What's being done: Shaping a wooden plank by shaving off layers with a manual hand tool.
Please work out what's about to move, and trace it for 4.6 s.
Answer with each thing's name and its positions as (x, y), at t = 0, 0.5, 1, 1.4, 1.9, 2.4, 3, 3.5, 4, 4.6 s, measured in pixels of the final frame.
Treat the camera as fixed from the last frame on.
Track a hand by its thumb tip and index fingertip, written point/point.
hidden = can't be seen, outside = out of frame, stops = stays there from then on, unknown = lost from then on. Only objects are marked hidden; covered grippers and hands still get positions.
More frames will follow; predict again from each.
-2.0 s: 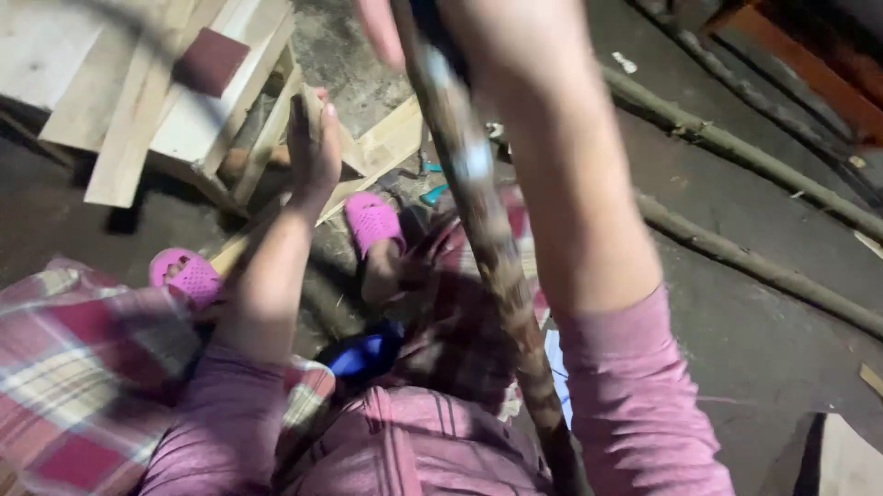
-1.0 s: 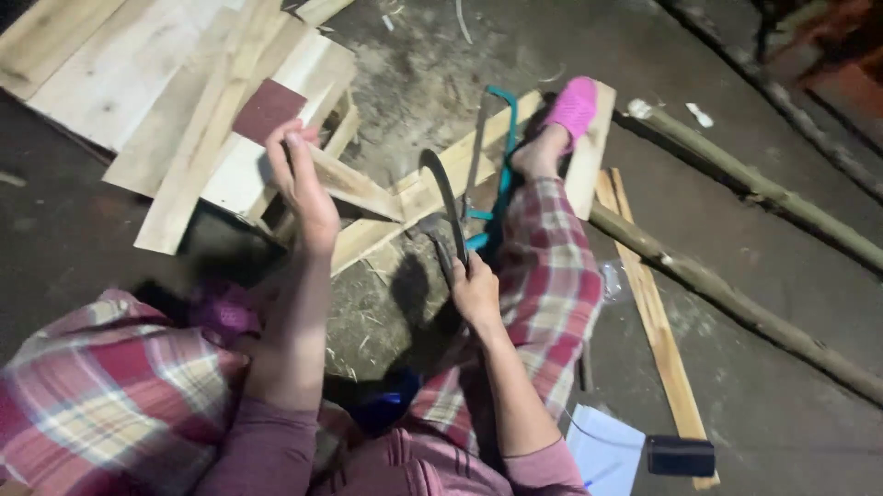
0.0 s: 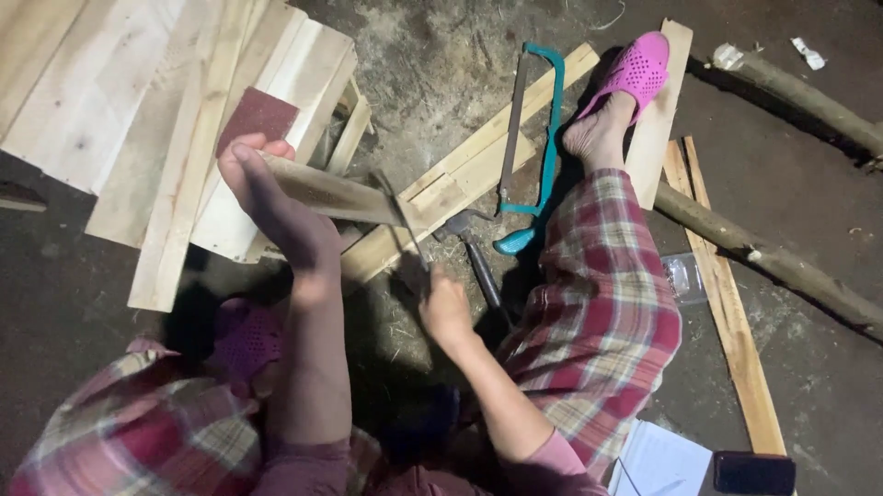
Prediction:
curved billhook knife with long wooden handle: (425, 266) (405, 263) (423, 266) (404, 282) (401, 267) (429, 264) (436, 280) (385, 300) (425, 281) (427, 305)
short pale wooden plank with brown mark: (335, 194) (336, 181) (335, 183) (340, 182) (343, 178) (349, 174) (309, 192) (260, 212) (299, 199) (339, 225)
left hand: (231, 141)/(255, 133) (248, 126)/(271, 114) (250, 124)/(284, 114) (278, 125)/(286, 97) (265, 145)/(286, 109) (283, 134)/(291, 109) (224, 122)/(243, 104) (209, 157)/(219, 131) (241, 112)/(263, 113) (224, 140)/(268, 184)
right hand: (421, 292)/(425, 278) (410, 288)/(412, 276) (426, 268)/(416, 272) (404, 299)/(408, 277) (412, 278)/(417, 262) (430, 277)/(432, 273) (426, 290)/(434, 282) (389, 314)/(381, 280) (426, 290)/(418, 275) (431, 317)/(427, 293)

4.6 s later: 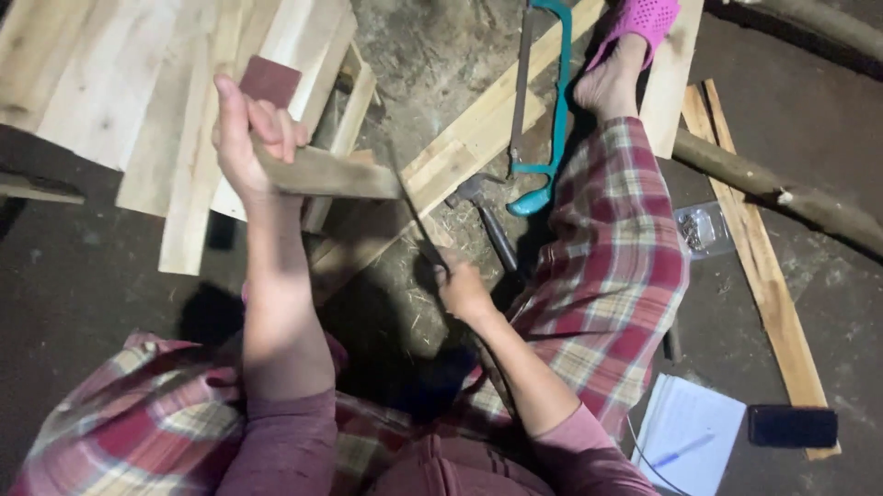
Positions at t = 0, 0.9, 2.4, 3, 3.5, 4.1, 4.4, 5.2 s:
curved billhook knife with long wooden handle: (439, 262) (449, 241) (426, 258) (407, 256) (406, 274) (402, 258) (432, 256) (405, 290)
short pale wooden plank with brown mark: (331, 174) (312, 178) (320, 197) (325, 186) (293, 205) (277, 174) (287, 185) (256, 232)
left hand: (206, 90)/(256, 134) (210, 104)/(230, 125) (253, 173)/(260, 172) (264, 168)/(269, 172) (269, 202)/(277, 200) (248, 122)/(261, 159) (266, 157)/(280, 167) (203, 221)/(210, 194)
right hand: (444, 273)/(439, 250) (453, 264)/(452, 231) (426, 268)/(431, 264) (413, 272)/(406, 242) (408, 285)/(404, 260) (411, 272)/(405, 242) (439, 270)/(433, 255) (404, 299)/(401, 279)

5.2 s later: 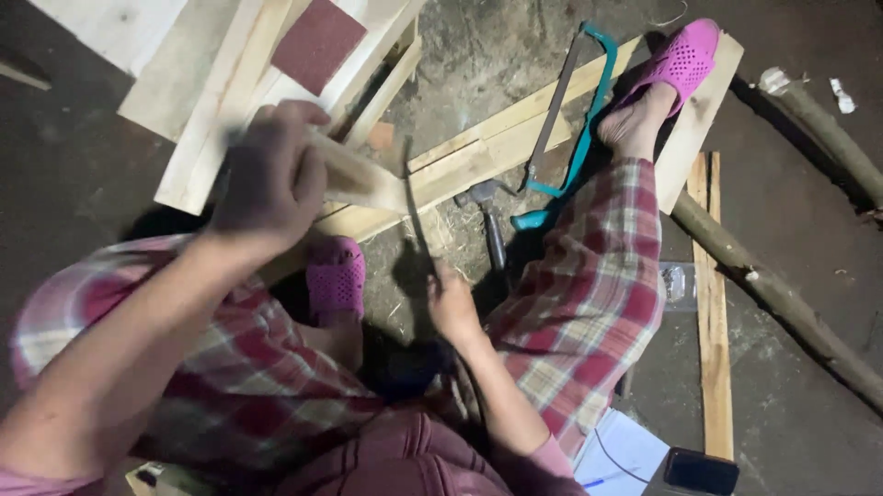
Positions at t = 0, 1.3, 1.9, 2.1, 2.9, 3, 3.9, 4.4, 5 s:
curved billhook knife with long wooden handle: (433, 271) (442, 271) (420, 259) (453, 256) (448, 264) (458, 260) (457, 264) (404, 259) (438, 259)
short pale wooden plank with brown mark: (352, 175) (350, 171) (358, 110) (357, 135) (335, 147) (335, 163) (351, 196) (341, 157) (334, 168)
left hand: (304, 146)/(320, 121) (298, 148)/(288, 96) (327, 88)/(312, 61) (314, 107)/(301, 76) (287, 119)/(341, 121) (291, 117)/(333, 148) (317, 217)/(329, 177) (287, 107)/(315, 122) (261, 113)/(286, 132)
right hand: (432, 280)/(431, 260) (442, 285)/(443, 265) (418, 275)/(418, 246) (448, 269)/(448, 245) (447, 275)/(445, 260) (458, 273)/(455, 257) (460, 271)/(457, 261) (413, 274)/(409, 245) (437, 278)/(435, 249)

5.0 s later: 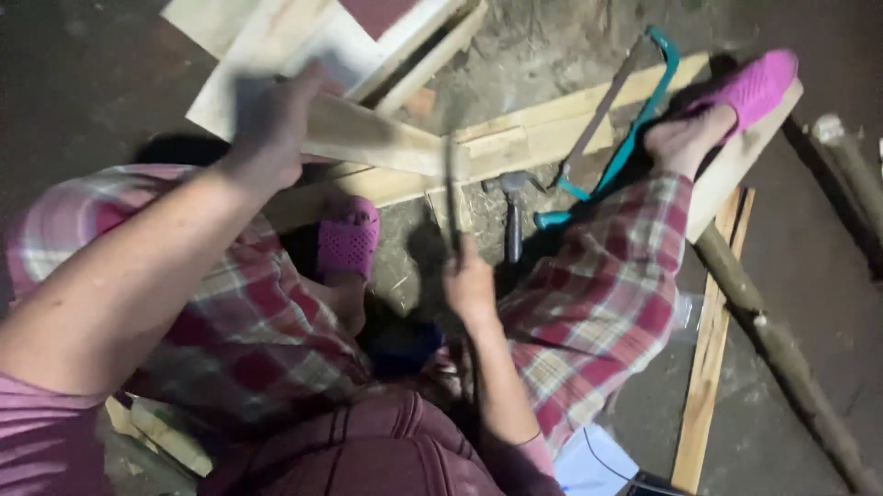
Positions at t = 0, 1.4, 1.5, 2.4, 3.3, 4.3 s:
curved billhook knife with long wooden handle: (457, 251) (439, 258) (462, 258) stops
short pale wooden plank with brown mark: (378, 141) (398, 133) (396, 135) (413, 140) (420, 144) (436, 143)
left hand: (316, 67)/(335, 93) (359, 61)/(380, 80) (361, 71)/(374, 85) (402, 114)/(394, 100) (419, 163)/(433, 129) (411, 91)/(424, 46)

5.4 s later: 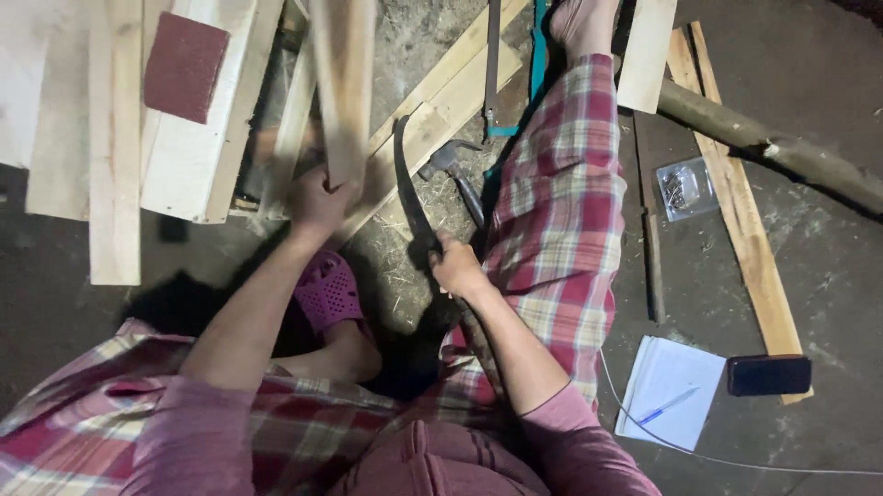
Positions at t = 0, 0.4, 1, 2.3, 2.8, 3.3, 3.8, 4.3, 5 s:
curved billhook knife with long wooden handle: (433, 245) (433, 244) (439, 238) (408, 259) (423, 254) (414, 263) (417, 265) (386, 290) (417, 255)
short pale wooden plank with brown mark: (344, 76) (327, 208) (295, 256) (274, 249) (276, 244) (271, 251) (235, 297) (279, 247) (277, 250)
left hand: (350, 178)/(337, 186) (292, 242)/(290, 246) (232, 287)/(240, 270) (173, 233)/(179, 214) (172, 219)/(178, 207) (204, 195)/(213, 191) (144, 263)/(190, 225) (192, 231)/(191, 214) (196, 239)/(194, 212)
right hand: (437, 250)/(436, 238) (432, 251)/(432, 241) (441, 245)/(439, 237) (418, 284)/(420, 265) (428, 277)/(430, 256) (422, 287)/(425, 266) (425, 286)/(424, 273) (426, 320)/(410, 288) (429, 281)/(427, 254)

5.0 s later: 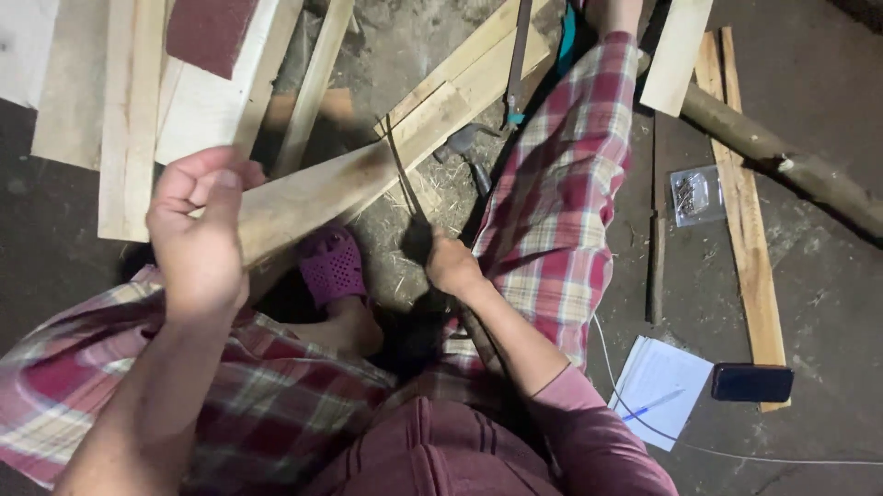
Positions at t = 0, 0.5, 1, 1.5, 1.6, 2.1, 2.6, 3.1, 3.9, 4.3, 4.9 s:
curved billhook knife with long wooden handle: (430, 231) (433, 238) (434, 238) (432, 238) (426, 253) (424, 233) (425, 224) (420, 220) (418, 228) (414, 230) (410, 232)
short pale wooden plank with brown mark: (306, 201) (305, 206) (301, 206) (298, 206) (296, 207) (300, 201) (308, 202) (300, 200) (307, 191) (301, 185) (298, 142)
left hand: (228, 179)/(228, 151) (243, 179)/(243, 156) (239, 180)/(244, 162) (237, 178)/(243, 158) (235, 177)/(241, 157) (232, 179)/(238, 158) (245, 183)/(248, 165) (245, 176)/(246, 155) (283, 135)/(280, 103) (307, 114)/(311, 84) (287, 91)/(287, 55)
right hand: (440, 259)/(440, 231) (431, 255)/(433, 248) (432, 253)/(438, 247) (431, 263)/(434, 250) (425, 284)/(428, 258) (440, 263)/(432, 224) (435, 250)/(433, 223) (414, 253)/(420, 225) (426, 240)/(427, 228) (420, 250)/(423, 239) (423, 258)/(422, 233)

